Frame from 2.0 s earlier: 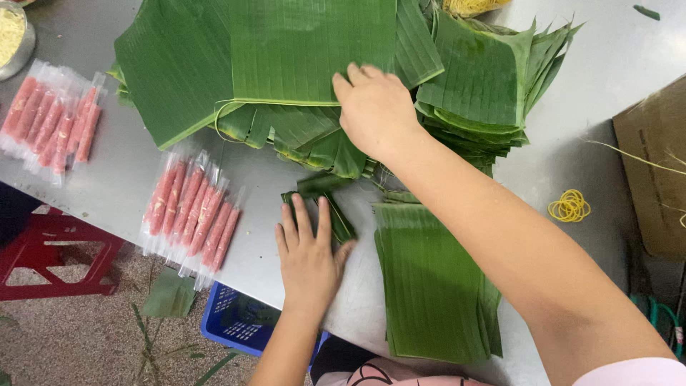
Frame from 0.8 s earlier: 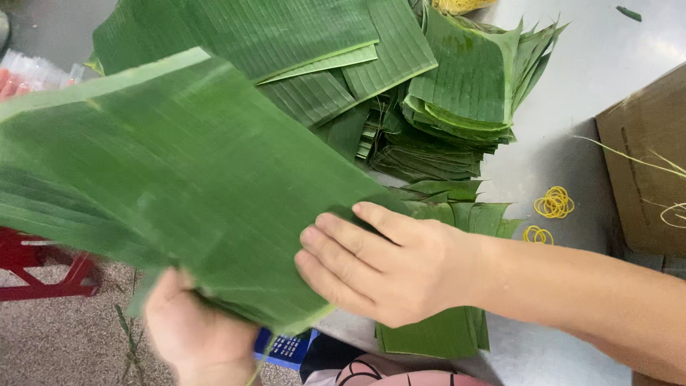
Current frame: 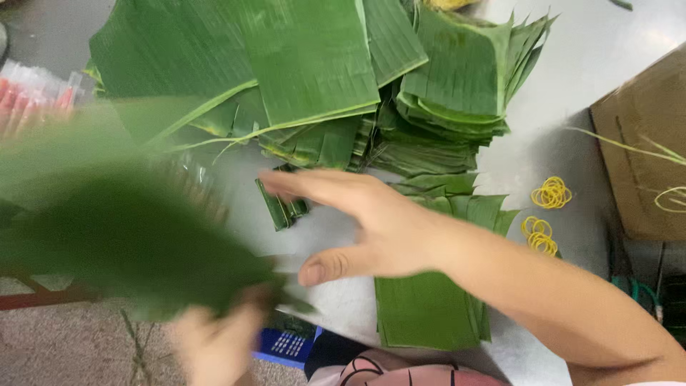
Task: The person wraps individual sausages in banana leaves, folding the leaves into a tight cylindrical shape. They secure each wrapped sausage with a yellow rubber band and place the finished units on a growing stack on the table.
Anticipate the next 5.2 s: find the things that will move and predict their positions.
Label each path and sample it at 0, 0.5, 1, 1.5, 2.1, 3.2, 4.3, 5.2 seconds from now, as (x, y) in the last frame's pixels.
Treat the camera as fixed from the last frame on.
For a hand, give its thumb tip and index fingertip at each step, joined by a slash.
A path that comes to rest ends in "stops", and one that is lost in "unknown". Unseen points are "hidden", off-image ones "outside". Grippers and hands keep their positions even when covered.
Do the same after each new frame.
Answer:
torn banana leaf strip: (129, 231) (423, 308) (422, 271) (412, 258) (417, 254) (416, 252) (421, 260) (417, 245)
banana leaf wrapper: (427, 300) (427, 300) (427, 300) (427, 300) (427, 300) (427, 300) (427, 300) (434, 226)
pink sausage in plastic sleeve: (221, 232) (221, 232) (221, 232) (237, 218) (422, 277) hidden hidden hidden
left hand: (281, 294)/(283, 276) (428, 285)/(430, 281) (372, 273)/(359, 235) (237, 221)/(223, 222) (379, 273)/(379, 280) (409, 288)/(404, 269) (423, 294)/(414, 287) (411, 257)/(408, 243)
right hand: (317, 283)/(278, 182) (442, 324)/(447, 267) (463, 296)/(457, 266) (422, 316)/(409, 292) (455, 280)/(453, 298) (437, 289)/(430, 267) (447, 326)/(431, 283) (432, 282)/(425, 253)

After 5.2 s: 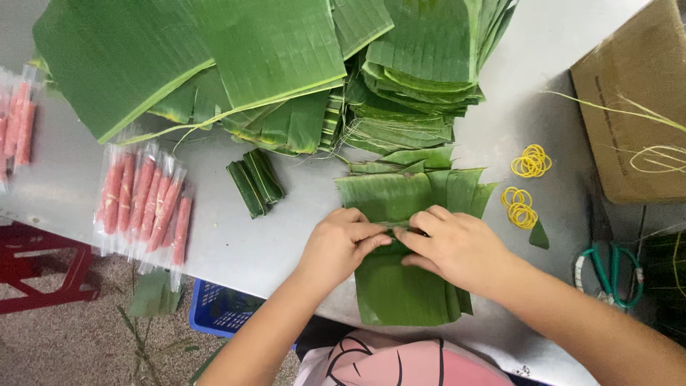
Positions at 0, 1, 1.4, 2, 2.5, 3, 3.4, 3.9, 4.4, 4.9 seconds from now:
banana leaf wrapper: (390, 214) (388, 229) (379, 227) (391, 255) (399, 280) (422, 281) (456, 288) (439, 283) (377, 260) (362, 248)
yellow rubber band: hidden hidden hidden hidden hidden hidden hidden (522, 204) (397, 272) (362, 262)
left hand: (386, 243)/(383, 230) (395, 246)/(388, 206) (396, 251)/(384, 209) (400, 294)/(386, 216) (382, 266)/(434, 279) (415, 316)/(428, 248) (447, 318)/(438, 251) (437, 332)/(412, 233) (371, 318)/(383, 218) (362, 296)/(350, 199)
right hand: (408, 266)/(401, 238) (413, 222)/(398, 176) (400, 286)/(379, 241) (395, 301)/(385, 239) (399, 282)/(396, 265) (430, 252)/(421, 247) (468, 248)/(437, 254) (532, 206)/(537, 198) (408, 244)/(404, 244) (381, 292)/(385, 285)

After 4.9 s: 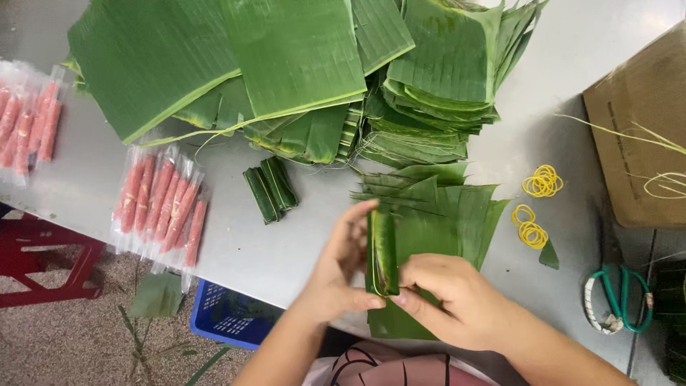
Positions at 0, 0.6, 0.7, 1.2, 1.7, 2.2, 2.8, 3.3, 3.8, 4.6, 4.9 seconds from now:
large banana leaf sheet: (295, 56) (295, 56) (295, 56) (295, 56) (295, 56) (317, 64) (163, 140) (390, 177) (290, 58) stops
torn banana leaf strip: hidden hidden hidden hidden hidden hidden hidden (48, 242) (296, 228) (411, 313) (426, 240)
banana leaf wrapper: (382, 253) (376, 275) (363, 264) (356, 237) (285, 218) (271, 178) hidden hidden (268, 188) stops
yellow rubber band: (377, 268) (405, 233) (398, 241) (370, 247) hidden hidden hidden hidden hidden hidden hidden
left hand: (378, 300)/(367, 206) (405, 302)/(338, 243) (395, 295)/(327, 234) (384, 281)/(341, 198) (301, 251)/(260, 181) (274, 208)/(270, 164) (279, 196)/(263, 178) (38, 250)/(26, 220) (300, 279)/(316, 232) (410, 322)/(391, 314) (256, 231)/(228, 217)
right hand: (395, 298)/(398, 292) (404, 255)/(391, 204) (402, 255)/(385, 207) (369, 275)/(361, 242) (338, 167)/(333, 154) (344, 134)/(343, 92) (338, 241)/(328, 220) (361, 171)/(338, 139) (324, 198)/(286, 161) (417, 295)/(429, 280) (448, 300)/(438, 277)

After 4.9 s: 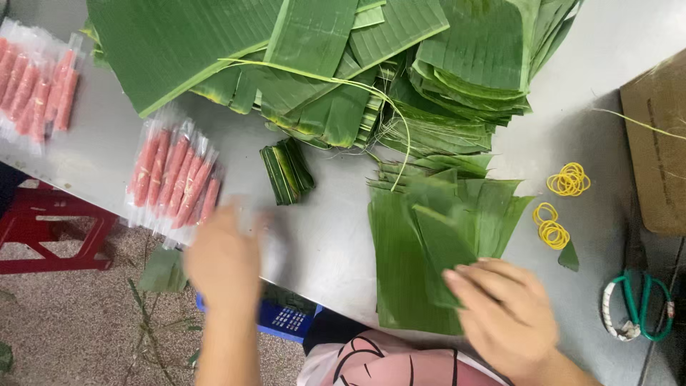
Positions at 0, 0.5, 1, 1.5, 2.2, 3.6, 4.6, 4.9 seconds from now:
torn banana leaf strip: (442, 236) (419, 250) (423, 244) (423, 244) (424, 219) (423, 258) hidden hidden
banana leaf wrapper: (402, 268) (402, 268) (402, 268) (402, 268) (402, 268) (427, 239) (423, 207) (429, 240)
pink sausage in plastic sleeve: (210, 200) (305, 238) (423, 282) (425, 282) hidden hidden hidden hidden
left hand: (267, 215)/(239, 199) (311, 254)/(301, 238) (387, 275)/(375, 284) (404, 303)/(405, 275) (411, 251)/(409, 237) (416, 288)/(417, 266) (411, 227)/(412, 190) (419, 252)/(424, 218)
right hand: (460, 298)/(453, 274) (412, 310)/(407, 263) (450, 292)/(468, 304) (435, 312)/(432, 284) (442, 269)/(428, 242) (432, 292)/(431, 266) (431, 227)/(431, 195) (446, 246)/(434, 198)

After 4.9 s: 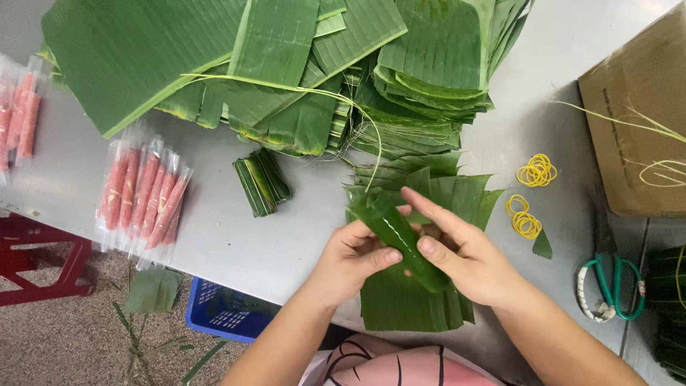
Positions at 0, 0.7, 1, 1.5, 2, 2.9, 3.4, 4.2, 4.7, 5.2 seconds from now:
banana leaf wrapper: (401, 241) (412, 277) (423, 291) (415, 295) (454, 295) (438, 279) (425, 279) (369, 249) (392, 290) (374, 286)
yellow rubber band: hidden hidden hidden hidden hidden (514, 209) (469, 233) (376, 282) (423, 253) (394, 288)
left hand: (395, 252)/(399, 218) (405, 317)/(393, 220) (407, 297)/(420, 233) (397, 286)/(439, 307) (419, 335)/(433, 259) (428, 316)/(409, 234) (414, 333)/(418, 225) (352, 269)/(377, 211) (415, 311)/(366, 244) (379, 342)/(381, 232)
right hand: (421, 244)/(407, 197) (414, 317)/(403, 241) (410, 314)/(404, 261) (414, 292)/(412, 271) (452, 257)/(425, 250) (516, 209)/(509, 197) (444, 269)/(450, 261) (401, 323)/(404, 304) (414, 279)/(390, 226) (400, 240)/(380, 244)

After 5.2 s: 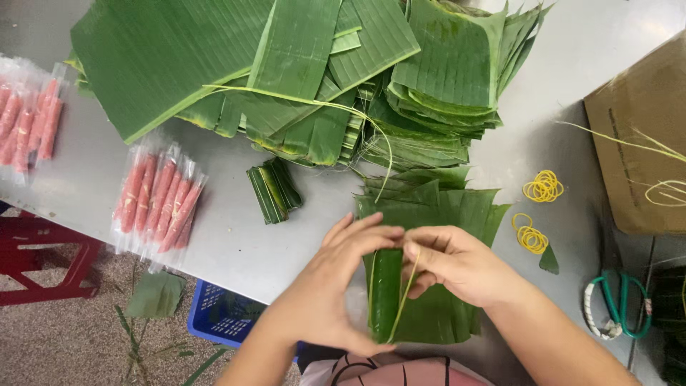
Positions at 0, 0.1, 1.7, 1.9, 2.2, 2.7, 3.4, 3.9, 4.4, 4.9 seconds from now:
large banana leaf sheet: (294, 51) (294, 51) (150, 184) (79, 291) (359, 257) (392, 295) (36, 289) (406, 262) (415, 266) (413, 259)
banana leaf wrapper: (385, 293) (375, 301) (304, 177) stops
pink sausage in plastic sleeve: hidden hidden hidden (159, 200) (159, 200) (159, 200) (159, 200) (159, 200) (152, 186) (405, 295)
left hand: (389, 348)/(392, 240) (375, 352)/(383, 243) (72, 185)/(101, 152) (50, 259)/(67, 215) (327, 305)/(339, 275) (388, 265)/(399, 259) (47, 285)/(29, 253) (221, 235)/(215, 213) (167, 191)/(146, 178) (367, 286)/(375, 282)
right hand: (409, 248)/(389, 251) (403, 246)/(387, 256) (646, 224)/(636, 225) (336, 322)/(317, 277) (379, 265)/(366, 209) (426, 319)/(418, 297) (362, 338)/(367, 313) (416, 317)/(397, 289) (403, 331)/(393, 295) (440, 294)/(449, 305)

